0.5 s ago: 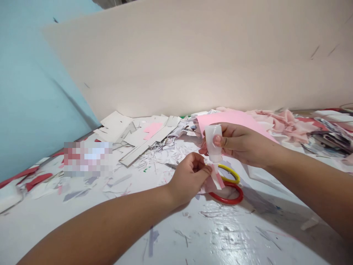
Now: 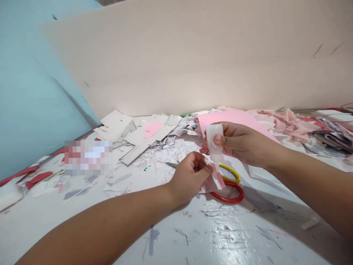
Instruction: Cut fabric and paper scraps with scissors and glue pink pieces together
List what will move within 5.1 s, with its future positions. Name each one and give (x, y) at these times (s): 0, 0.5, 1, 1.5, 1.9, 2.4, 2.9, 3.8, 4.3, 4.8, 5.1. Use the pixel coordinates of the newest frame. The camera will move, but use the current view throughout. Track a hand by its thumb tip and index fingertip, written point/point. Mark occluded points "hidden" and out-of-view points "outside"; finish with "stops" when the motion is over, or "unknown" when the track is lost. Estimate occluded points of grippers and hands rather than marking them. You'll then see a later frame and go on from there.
small glue bottle with yellow label: (215, 143) (215, 142) (216, 141) (216, 142) (215, 147) (221, 135) (227, 125) (234, 140) (218, 151) (216, 151) (216, 148)
small pink paper rectangle: (213, 180) (214, 179) (214, 179) (214, 180) (215, 180) (214, 179) (214, 179) (213, 179) (203, 173) (200, 177) (200, 172)
left hand: (212, 165)/(205, 163) (212, 164)/(205, 164) (212, 166)/(206, 164) (213, 166)/(206, 164) (213, 168)/(207, 161) (213, 165)/(206, 164) (212, 166)/(206, 164) (212, 164)/(205, 163) (204, 158)/(198, 154) (205, 155)/(199, 151) (203, 150)/(199, 148)
right hand: (213, 138)/(214, 142) (213, 138)/(212, 141) (213, 137)/(214, 140) (212, 138)/(213, 142) (211, 148)/(214, 151) (221, 124)/(219, 129) (233, 105)/(223, 117) (222, 137)/(223, 141) (210, 164)/(205, 151) (209, 165)/(204, 153) (205, 159)/(204, 148)

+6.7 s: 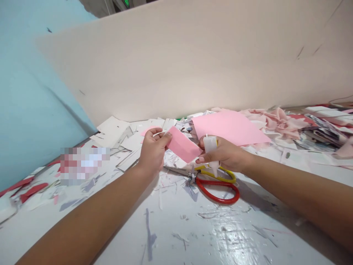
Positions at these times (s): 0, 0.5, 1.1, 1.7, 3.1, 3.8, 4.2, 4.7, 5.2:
small pink paper rectangle: (184, 145) (188, 148) (187, 149) (186, 148) (186, 147) (188, 148) (186, 148) (188, 151) (188, 154)
left hand: (171, 133)/(161, 130) (180, 140)/(168, 134) (179, 142)/(168, 137) (178, 141)/(167, 137) (178, 141)/(168, 136) (178, 142)/(168, 138) (177, 144)/(168, 140) (178, 144)/(170, 139) (175, 141)/(172, 140)
right hand: (200, 159)/(205, 149) (200, 146)/(207, 140) (199, 150)/(206, 146) (198, 156)/(204, 151) unknown

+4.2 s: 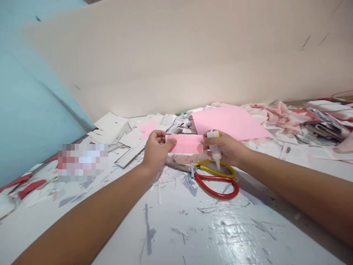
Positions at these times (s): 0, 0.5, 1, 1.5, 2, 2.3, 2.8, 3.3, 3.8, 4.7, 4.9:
small glue bottle with yellow label: (214, 146) (214, 145) (214, 147) (213, 146) (213, 146) (213, 146) (214, 144) (215, 145) (215, 134) (206, 144) (206, 144)
small pink paper rectangle: (185, 144) (187, 146) (187, 149) (188, 150) (188, 150) (187, 148) (189, 147) (189, 148) (185, 145) (180, 142) (176, 137)
right hand: (200, 144)/(206, 138) (201, 142)/(208, 136) (201, 143)/(208, 139) (202, 142)/(208, 139) (202, 143)/(208, 138) (201, 144)/(208, 140) (202, 142)/(209, 138) (203, 140)/(210, 138) (215, 130)/(211, 121) (204, 155)/(208, 155) (203, 154)/(207, 154)

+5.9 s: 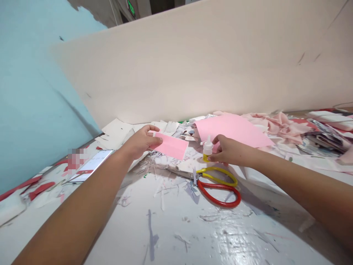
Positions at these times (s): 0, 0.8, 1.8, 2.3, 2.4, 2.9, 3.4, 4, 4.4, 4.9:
small pink paper rectangle: (169, 146) (150, 198) (150, 198) (150, 198) (150, 198) (150, 198) (150, 198) (150, 196) (148, 199) (149, 200)
scissors with red and yellow handles: (207, 182) (207, 182) (213, 168) (211, 175) (210, 174) (213, 167) stops
pale floral fabric scrap: (184, 166) (184, 166) (190, 167) (188, 166) (186, 158) (195, 160) (202, 149) (191, 180) (190, 181) (195, 174)
left hand: (163, 141)/(159, 131) (154, 176)/(159, 168) (186, 166)/(187, 163) (184, 158)/(183, 161) (181, 152)/(177, 153) (193, 152)/(190, 151) (187, 160)/(184, 155) (152, 179)/(161, 172) (151, 177)/(160, 175) (152, 172)/(155, 170)
right hand: (208, 158)/(212, 147) (219, 185)/(224, 184) (218, 174)/(233, 178) (222, 182)/(228, 184) (216, 178)/(226, 184) (200, 158)/(195, 157) (208, 148)/(207, 152) (200, 178)/(205, 184) (198, 181)/(201, 184) (199, 168)/(202, 174)

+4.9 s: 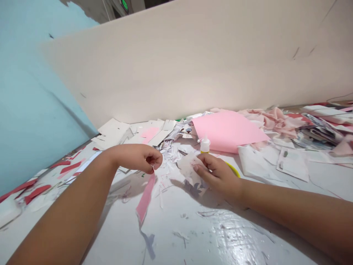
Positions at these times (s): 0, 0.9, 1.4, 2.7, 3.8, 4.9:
small glue bottle with yellow label: (205, 147) (205, 147) (205, 147) (205, 147) (205, 147) (207, 139)
small pink paper rectangle: (146, 199) (165, 176) (189, 166) (174, 174) (179, 169) (179, 169)
pale floral fabric scrap: (191, 172) (191, 169) (207, 150) (192, 174) (222, 181) (218, 185)
left hand: (149, 170)/(152, 169) (159, 155)/(158, 151) (176, 154)/(174, 147) (184, 164)/(186, 155) (160, 144)/(162, 140) (174, 156)/(174, 153)
right hand: (196, 165)/(199, 171) (195, 162)/(201, 169) (211, 136)/(213, 143) (191, 167)/(193, 168) (237, 182)/(240, 186) (201, 144)/(207, 135)

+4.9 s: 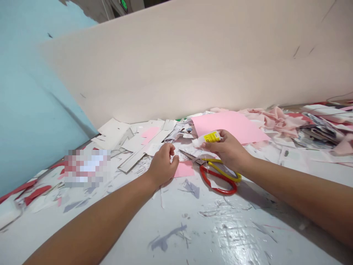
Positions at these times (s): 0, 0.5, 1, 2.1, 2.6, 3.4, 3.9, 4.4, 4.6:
small glue bottle with yellow label: (208, 138) (209, 146) hidden (176, 136) (173, 138) (169, 140) (162, 140) (158, 140) (159, 143)
small pink paper rectangle: (183, 169) (187, 169) (192, 172) (177, 170) stops
left hand: (175, 156)/(175, 153) (189, 167)/(194, 161) (202, 168)/(199, 166) (226, 230)/(222, 215) (228, 231)/(220, 217) (169, 138)/(172, 124) (166, 141)/(169, 134) (164, 142)/(163, 136) (164, 145)/(164, 140)

